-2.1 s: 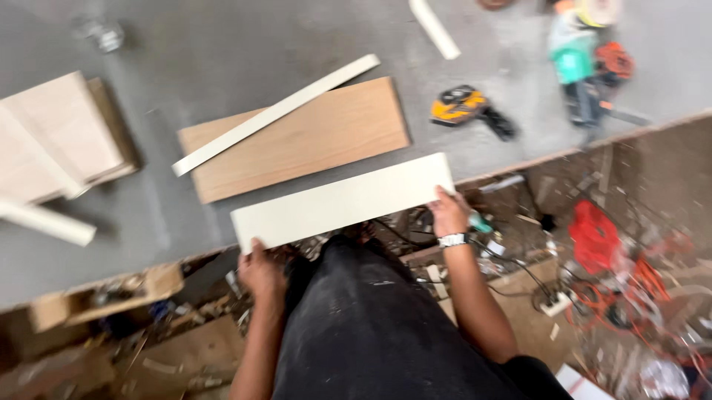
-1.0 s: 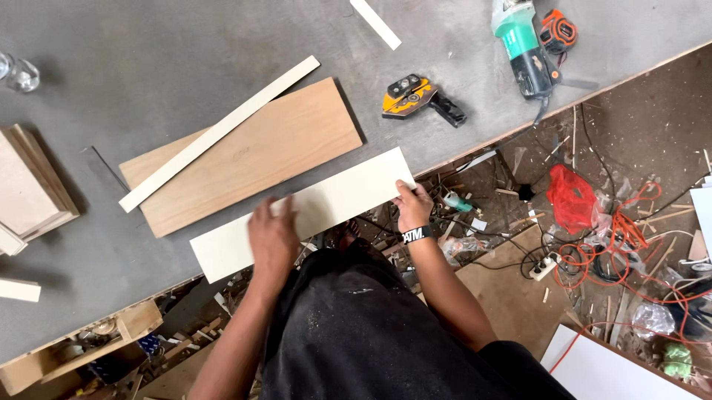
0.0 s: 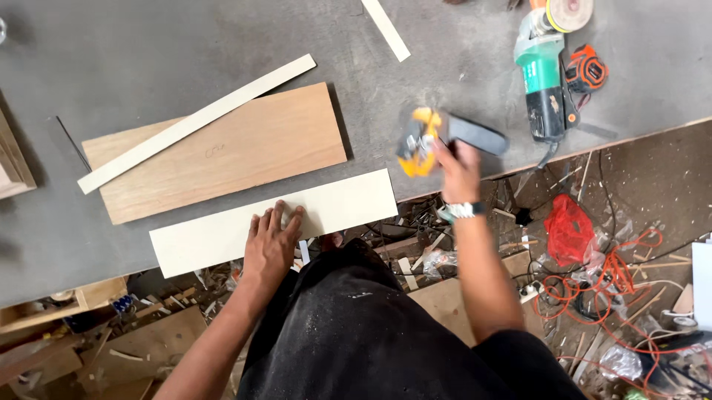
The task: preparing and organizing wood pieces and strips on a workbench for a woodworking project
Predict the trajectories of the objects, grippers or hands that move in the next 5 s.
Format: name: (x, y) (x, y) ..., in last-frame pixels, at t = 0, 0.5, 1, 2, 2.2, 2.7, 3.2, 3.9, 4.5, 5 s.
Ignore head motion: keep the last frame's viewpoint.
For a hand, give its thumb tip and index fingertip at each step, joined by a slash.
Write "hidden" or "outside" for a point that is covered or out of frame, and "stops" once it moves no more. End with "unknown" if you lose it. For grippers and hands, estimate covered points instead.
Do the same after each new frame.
wide cream laminate sheet: (276, 223) (274, 223) (271, 224) (258, 224) (253, 227) (277, 218) (282, 215) (274, 211) stops
yellow and black laminate cutter: (434, 140) (431, 201) (403, 203) (291, 229) (233, 244) (178, 260) (123, 278) (340, 104) (416, 96) (416, 96)
narrow cream strip: hidden hidden hidden hidden hidden hidden hidden (267, 257) (205, 250) (256, 137)
left hand: (298, 233)/(299, 211) (298, 234)/(299, 213) (292, 233)/(298, 211) (157, 279)/(163, 251) (152, 274)/(159, 251) (261, 250)/(261, 238) (255, 237)/(260, 244) (249, 251)/(259, 252) (212, 238)/(218, 231) (137, 233)/(84, 231)
right hand: (423, 136)/(432, 142) (436, 205)/(425, 197) (403, 205)/(394, 199) (281, 239)/(289, 229) (226, 255)/(235, 243) (171, 269)/(185, 256) (125, 286)/(124, 273) (349, 88)/(341, 93) (289, 248)/(275, 220) (317, 181)/(319, 161)

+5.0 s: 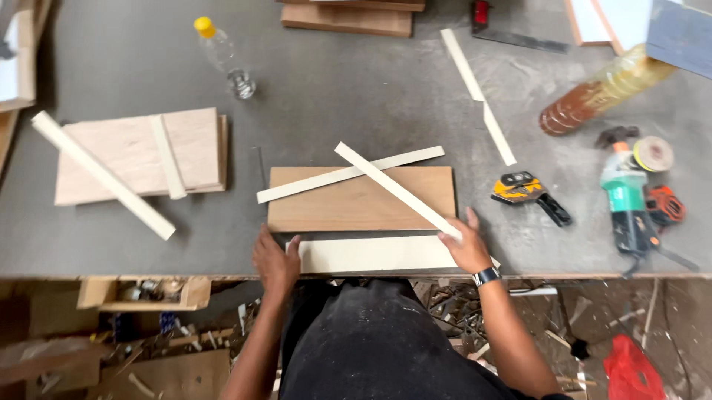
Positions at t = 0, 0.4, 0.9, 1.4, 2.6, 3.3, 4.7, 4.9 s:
long tan wooden board: (363, 199) (351, 198) (357, 198) (358, 185) (359, 167) (364, 168) (367, 199) (367, 199)
narrow cream strip: (400, 193) (396, 189) (401, 192) (382, 207) (393, 161) (383, 168) (361, 155) (361, 155)
cream strip with dark patch: (479, 98) (479, 98) (479, 98) (479, 98) (479, 98) (479, 98) (473, 107) (453, 122)
left hand: (299, 240)/(265, 228) (296, 231)/(264, 212) (284, 218)/(260, 206) (274, 195)/(262, 186) (278, 169)/(274, 134) (274, 175)/(271, 152) (317, 270)/(315, 252) (322, 287)/(321, 271)
right hand: (440, 237)/(444, 222) (441, 234)/(442, 218) (444, 230)/(445, 215) (421, 206)/(412, 190) (431, 170)/(422, 147) (421, 168)/(414, 152) (462, 129)/(476, 117) (453, 170)/(467, 172)

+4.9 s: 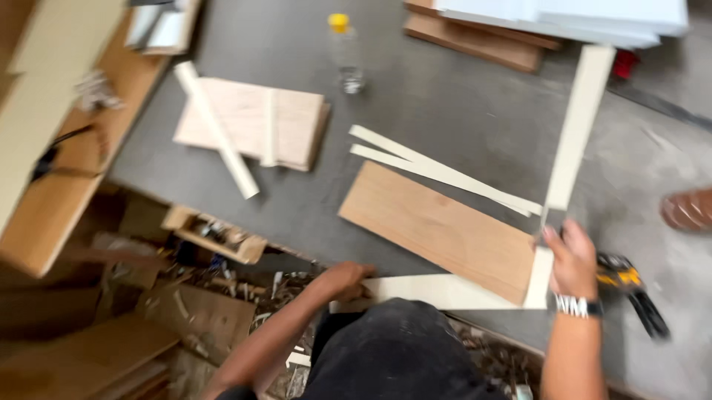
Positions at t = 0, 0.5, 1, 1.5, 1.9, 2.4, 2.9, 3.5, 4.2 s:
wide cream laminate sheet: (441, 292) (346, 365) (220, 168) (75, 149) outside (34, 26) (53, 44) stops
cream strip with dark patch: (565, 178) (442, 245) (216, 215) (57, 172) outside (6, 33) hidden hidden hidden
bundle of long cream strips: (217, 130) (217, 130) (217, 130) (217, 130) (217, 130) (217, 130) (216, 130) (220, 79) (236, 109)
left hand: (370, 294)/(373, 278) (291, 359)/(298, 339) (210, 285)/(216, 268) (100, 213)/(97, 203) outside (34, 85)/(13, 85) (236, 155)/(227, 158) (225, 145)/(216, 140) (201, 108)/(181, 113)
right hand: (547, 228)/(563, 236) (437, 324)/(436, 319) (247, 268)/(253, 256) (149, 227)/(146, 211) (227, 204)/(236, 198) (278, 215)/(290, 217) (240, 174)/(250, 169) (286, 141)/(296, 139) (286, 142)/(312, 143)

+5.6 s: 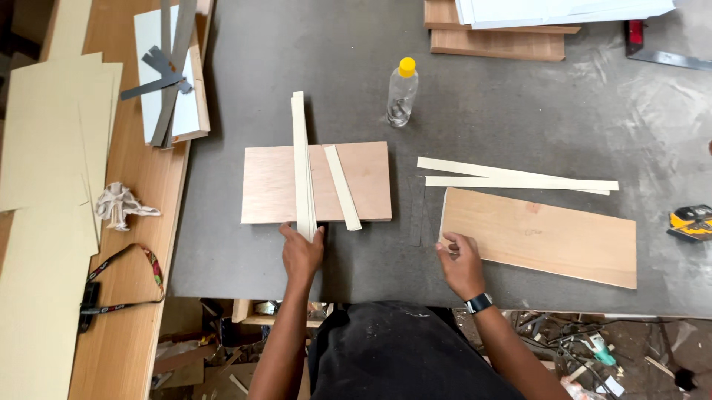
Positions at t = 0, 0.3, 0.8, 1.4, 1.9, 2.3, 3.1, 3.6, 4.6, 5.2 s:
bundle of long cream strips: (304, 169) (306, 167) (305, 164) (298, 134) (312, 140) (305, 146) stops
left hand: (322, 231)/(290, 227) (323, 232)/(297, 230) (324, 225)/(305, 230) (308, 201)/(297, 207) (318, 198)/(304, 204) (310, 199)/(295, 196) (314, 216)/(302, 213) (314, 213)/(303, 212) (310, 214)/(303, 215) (309, 214)/(302, 217)
right hand: (439, 245)/(447, 234) (471, 242)/(482, 230) (448, 229)/(455, 214) (426, 235)/(430, 223) (426, 235)/(431, 224) (426, 239)/(429, 226) (427, 227)/(428, 225) (450, 198)/(474, 183) (441, 209)/(464, 193) (441, 208)/(463, 192)

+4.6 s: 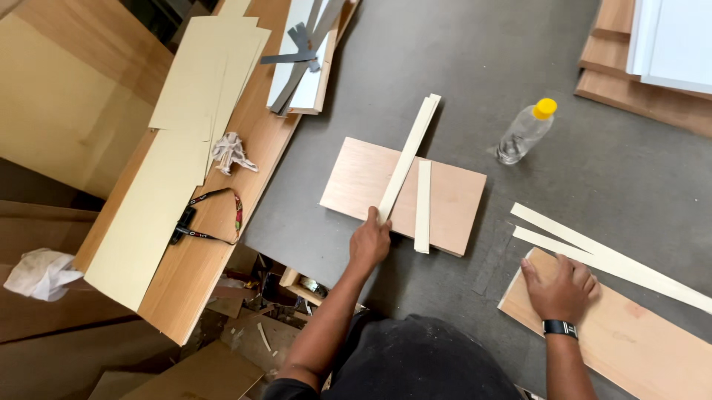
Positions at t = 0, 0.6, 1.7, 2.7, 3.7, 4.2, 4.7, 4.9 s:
narrow cream strip: (610, 254) (610, 254) (610, 254) (610, 254) (620, 277) (571, 248) (419, 256) (470, 291)
narrow cream strip: (612, 267) (612, 267) (612, 267) (612, 267) (636, 285) (575, 252) (421, 259) (473, 293)
bundle of long cream strips: (407, 159) (407, 159) (412, 97) (437, 68) stops
left hand: (386, 221)/(379, 220) (385, 221)/(377, 221) (396, 150)/(384, 142) (423, 207)/(411, 180) (437, 245)/(416, 209) (470, 253)/(471, 230) (459, 262)/(472, 265) (484, 289)/(489, 279)
right hand: (523, 266)/(556, 258) (523, 264)/(556, 256) (525, 263)/(560, 254) (507, 248)/(540, 236) (600, 273)/(612, 263) (587, 260)/(576, 247) (440, 281)/(444, 260) (452, 289)/(452, 274)

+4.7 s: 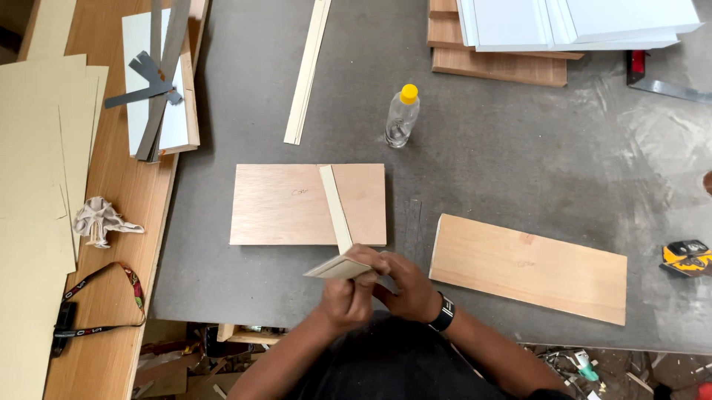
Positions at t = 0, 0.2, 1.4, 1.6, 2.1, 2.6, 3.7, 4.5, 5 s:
narrow cream strip: (343, 266) (399, 278) (348, 62) stops
narrow cream strip: (345, 268) (403, 280) (348, 62) stops
long dark grey strips: (164, 80) (164, 80) (164, 80) (164, 80) (164, 80) (157, 60) (192, 62) (258, 79) (258, 79)
short dark grey strips: (149, 83) (149, 83) (149, 83) (149, 83) (149, 83) (142, 77) (186, 80) (212, 59) (316, 228)
left hand: (371, 269)/(384, 267) (402, 284)/(405, 271) (281, 233)/(263, 227) (247, 205)/(226, 204) (168, 115)/(127, 110) (179, 82)/(140, 81) (195, 89)/(186, 76) (213, 62)/(208, 58) (299, 256)/(304, 230)
right hand: (368, 284)/(364, 263) (383, 284)/(378, 270) (337, 146)/(355, 128) (338, 179)/(347, 159) (356, 195)/(370, 167) (357, 196)/(372, 168) (359, 197)/(373, 170) (356, 196)/(372, 168) (335, 226)/(330, 211)

